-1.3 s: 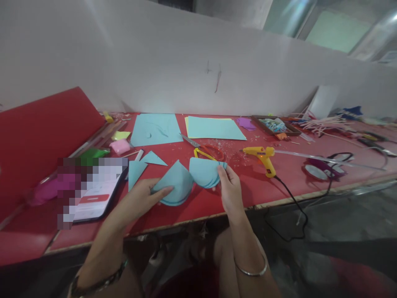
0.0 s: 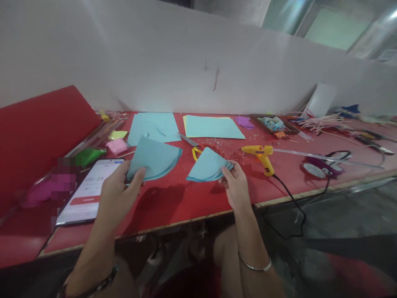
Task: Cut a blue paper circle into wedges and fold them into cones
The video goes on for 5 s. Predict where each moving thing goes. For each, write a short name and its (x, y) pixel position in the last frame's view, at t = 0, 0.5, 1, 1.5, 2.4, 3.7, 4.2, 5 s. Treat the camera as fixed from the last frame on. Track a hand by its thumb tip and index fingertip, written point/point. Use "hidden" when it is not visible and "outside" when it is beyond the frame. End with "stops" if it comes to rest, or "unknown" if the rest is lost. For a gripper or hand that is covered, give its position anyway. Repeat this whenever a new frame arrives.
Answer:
stack of blue paper wedges: (153, 159) (170, 167) (173, 197) (171, 199) (170, 198) stops
stack of blue paper wedges: (208, 166) (190, 163) stops
left hand: (144, 169)/(139, 177) (157, 176)/(157, 176) (166, 211)/(178, 211) (170, 211)/(172, 212) (166, 205)/(165, 211) (167, 202)/(166, 209) (169, 204)/(161, 209) (162, 203)/(154, 213)
right hand: (221, 167)/(225, 166) (211, 174)/(215, 156) (194, 203)/(186, 193) (188, 207)/(187, 206) (185, 202)/(188, 203) (183, 201)/(185, 201) stops

